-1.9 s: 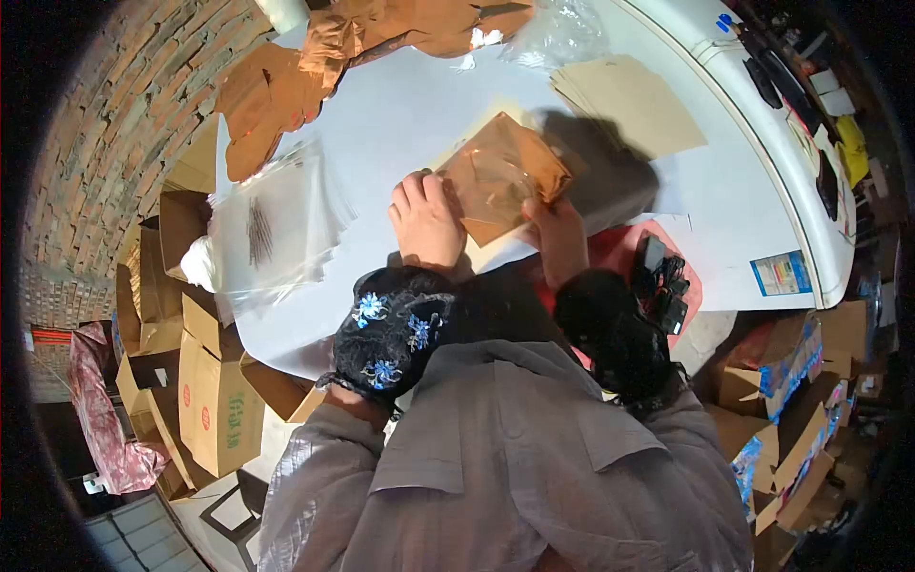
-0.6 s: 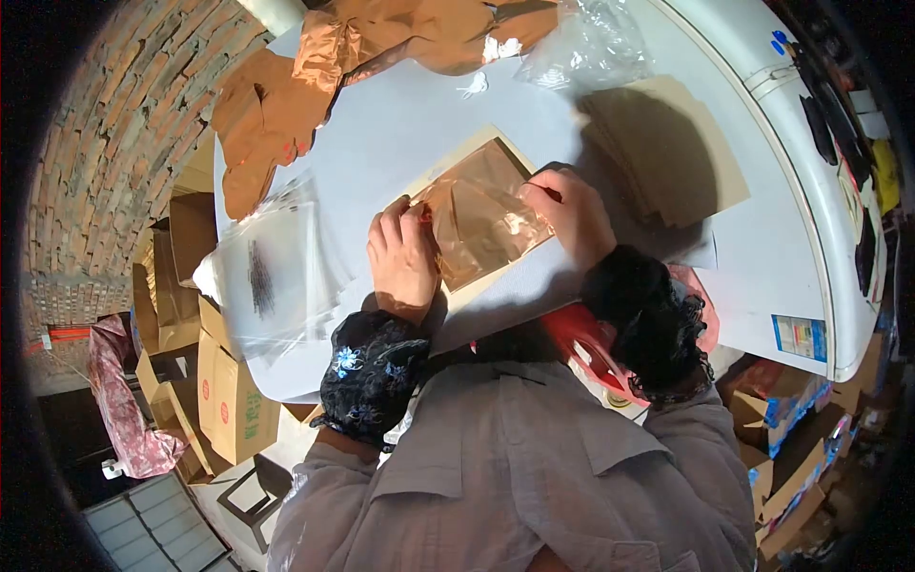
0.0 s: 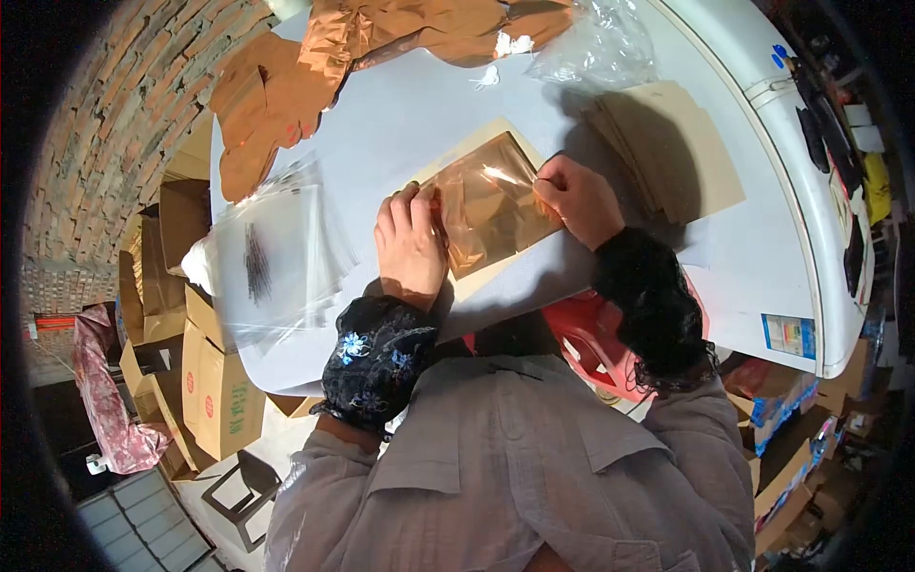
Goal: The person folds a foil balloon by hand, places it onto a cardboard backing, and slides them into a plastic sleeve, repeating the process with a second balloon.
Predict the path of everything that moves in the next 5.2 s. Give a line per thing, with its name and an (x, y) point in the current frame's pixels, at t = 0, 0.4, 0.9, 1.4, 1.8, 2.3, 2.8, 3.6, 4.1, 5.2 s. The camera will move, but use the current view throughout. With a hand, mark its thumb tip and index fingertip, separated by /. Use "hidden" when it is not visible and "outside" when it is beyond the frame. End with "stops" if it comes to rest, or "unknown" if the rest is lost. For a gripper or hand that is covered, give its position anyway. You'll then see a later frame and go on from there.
copper foil balloon: (492, 203) (489, 199) (482, 201) (481, 201) (480, 195) (462, 176) (433, 175) (368, 143) (357, 123) (399, 161)
tan cardboard backing sheet: (483, 209) (483, 209) (483, 209) (483, 209) (483, 209) (483, 209) (482, 234) (662, 138) (652, 149) (660, 154)
left hand: (431, 220)/(427, 190) (449, 221)/(433, 191) (484, 245)/(456, 185) (501, 263)/(468, 187) (498, 270)/(480, 194) (469, 229)/(463, 195) (388, 210)/(390, 203) (297, 150)/(296, 140) (265, 119)/(265, 114) (413, 214)/(446, 205)
right hand: (539, 184)/(545, 187) (539, 168)/(541, 167) (535, 172)/(536, 166) (516, 180)/(505, 141) (577, 151)/(579, 118) (554, 203)/(562, 171) (525, 215)/(558, 175) (717, 161)/(708, 152) (679, 151)/(682, 122) (488, 147)/(471, 166)

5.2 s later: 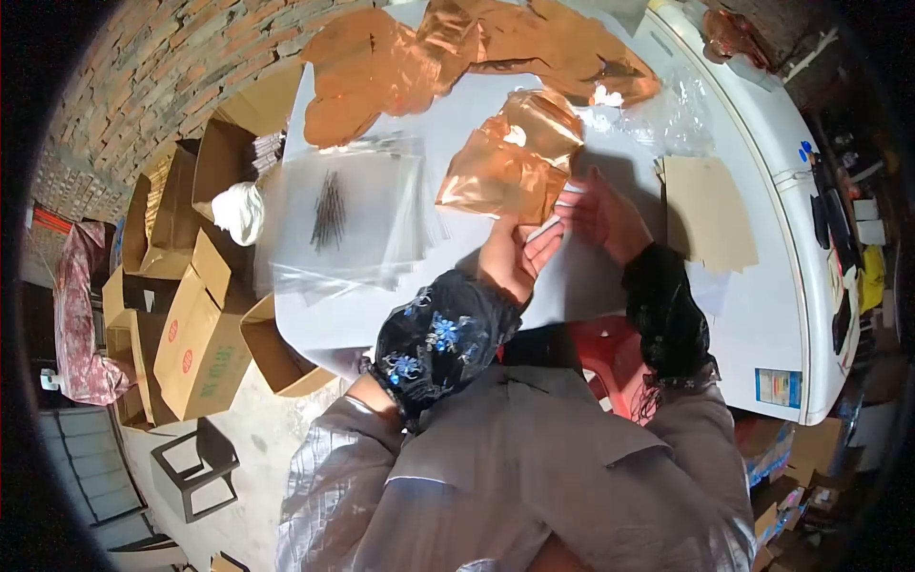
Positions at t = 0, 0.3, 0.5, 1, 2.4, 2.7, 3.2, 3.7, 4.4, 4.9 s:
copper foil balloon: (515, 160) (516, 166) (517, 163) (513, 158) (529, 204) (533, 210) (533, 210) (529, 202) (535, 203) (550, 206)
left hand: (515, 208)/(542, 210) (517, 217)/(540, 215) (513, 219)/(539, 219) (544, 246)/(552, 246) (465, 251)/(475, 225) (476, 253)/(495, 228) (480, 252)/(502, 240) (503, 246)/(512, 221) (502, 222)/(516, 202) (537, 306)/(531, 237)
right hand: (595, 171)/(567, 184) (581, 170)/(567, 174) (575, 166)/(561, 162) (555, 133)/(552, 130) (590, 258)/(576, 252) (593, 264)/(581, 246) (559, 264)/(560, 246) (545, 278)/(552, 245) (576, 249)/(577, 243) (637, 228)/(629, 228)

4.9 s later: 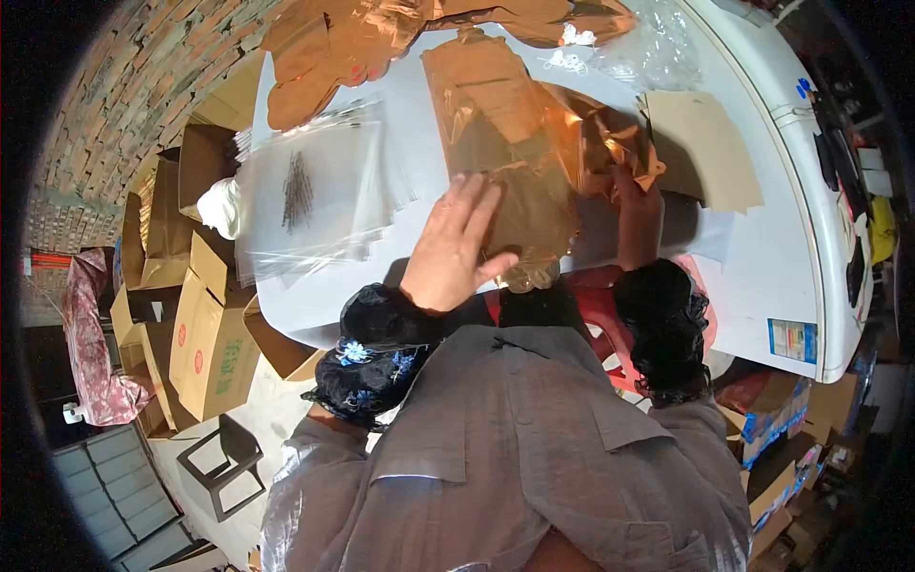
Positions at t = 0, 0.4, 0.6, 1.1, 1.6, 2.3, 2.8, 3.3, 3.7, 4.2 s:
copper foil balloon: (518, 152) (524, 150) (521, 148) (505, 142) (495, 130) (496, 126) (491, 120) (465, 144) (488, 141) (487, 144)
left hand: (513, 260)/(496, 186) (522, 267)/(507, 186) (486, 208)/(466, 158) (427, 88)/(417, 71) (426, 67)/(415, 56) (429, 125)/(430, 90) (407, 112)/(429, 122) (408, 113)/(406, 93) (447, 92)/(429, 69) (443, 99)/(431, 73)
right hand: (621, 168)/(613, 169) (653, 199)/(649, 186) (664, 218)/(686, 194) (544, 98)/(549, 91) (517, 71)/(519, 69) (505, 122)/(511, 117) (441, 157)/(421, 156) (484, 122)/(484, 107) (505, 111)/(515, 76) (496, 119)/(502, 80)

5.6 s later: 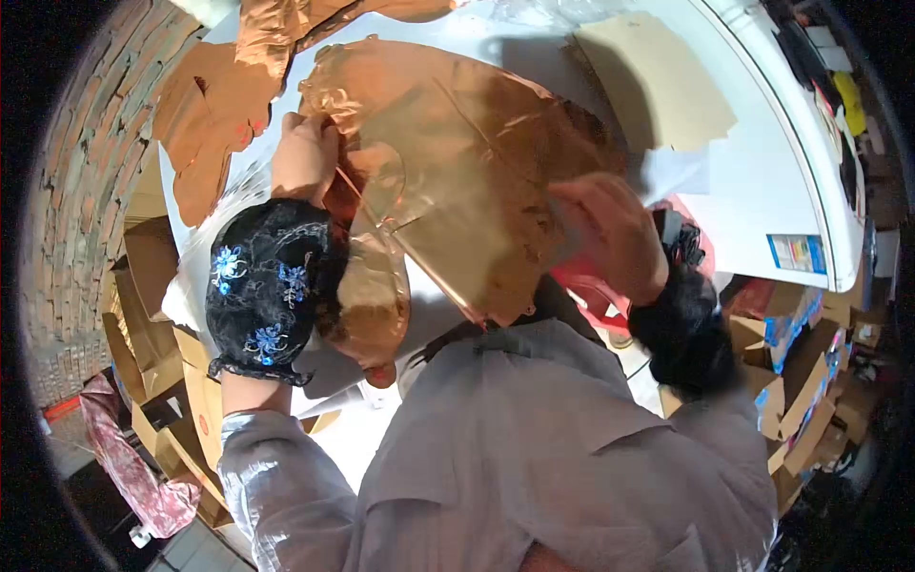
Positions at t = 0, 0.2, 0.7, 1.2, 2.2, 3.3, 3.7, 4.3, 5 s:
copper foil balloon: (450, 172) (437, 176) (450, 168) (447, 159) (430, 183) (422, 171) (433, 195) (468, 169) (473, 166)
left hand: (329, 127)/(327, 120) (330, 127)/(326, 117) (475, 280)/(449, 190) (472, 265)/(451, 201) (380, 223)/(416, 147) (462, 272)/(451, 224) (397, 337)/(413, 319) (533, 297)/(531, 207) (491, 267)/(504, 222)
right hand: (570, 212)/(562, 187) (579, 250)/(575, 224) (564, 257)/(573, 219) (553, 231)/(572, 215) (551, 228)/(568, 212) (548, 226)/(568, 211) (551, 227)/(571, 210) (559, 291)/(567, 273) (562, 297)/(561, 286)

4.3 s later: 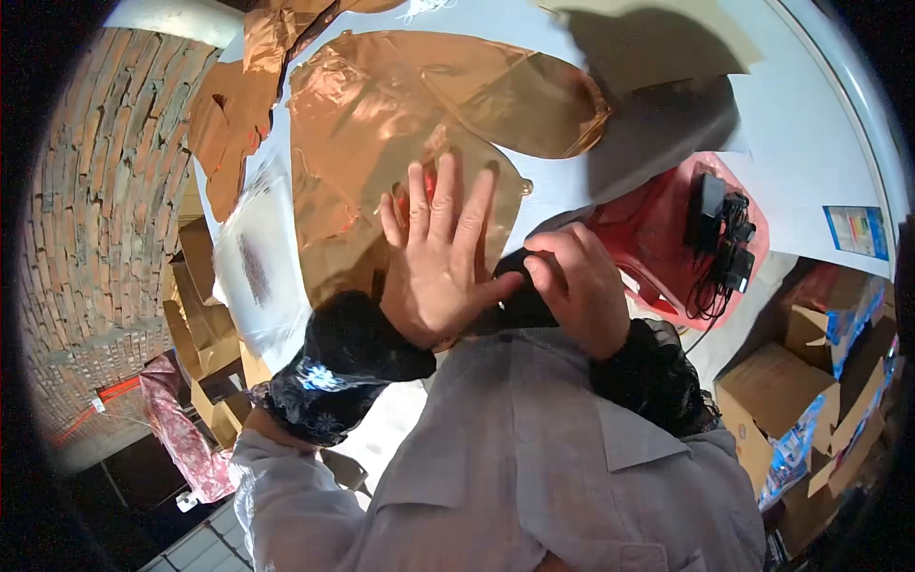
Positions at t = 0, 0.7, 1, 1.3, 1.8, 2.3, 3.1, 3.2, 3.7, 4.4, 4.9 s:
copper foil balloon: (415, 143) (417, 139) (419, 137) (420, 133) (404, 130) (398, 132) (388, 134) (379, 134) (358, 154) (354, 174) (356, 201)
left hand: (510, 274)/(487, 173) (450, 241)/(462, 192) (467, 237)/(481, 184) (483, 238)/(484, 180) (484, 235)/(481, 178) unknown
right hand: (534, 266)/(540, 245) (547, 274)/(547, 261) (555, 272)/(553, 259) (551, 272)/(549, 259) (545, 273)/(544, 261) (544, 275)/(545, 264) (553, 249)/(546, 237) (546, 225)/(541, 210) (404, 146)/(392, 132) stops

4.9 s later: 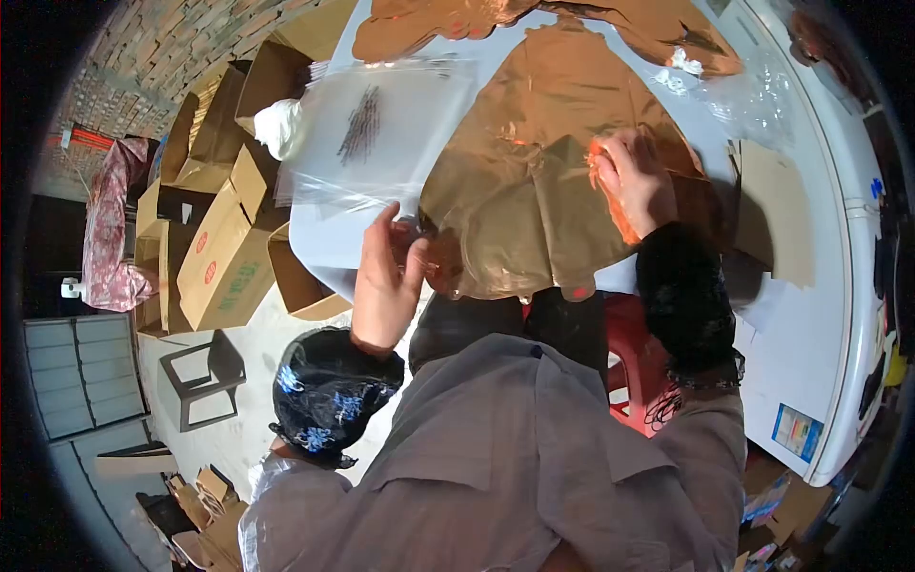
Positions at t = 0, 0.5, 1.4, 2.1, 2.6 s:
copper foil balloon: (558, 164) (560, 161) (612, 143) (606, 155) (611, 146)
left hand: (421, 242)/(395, 206) (444, 227)/(438, 229) (604, 220)/(597, 194) (567, 203)/(582, 190) (570, 196)/(582, 169)
right hand: (599, 162)/(605, 148) (601, 162)/(603, 147) (619, 167)/(608, 146) stops

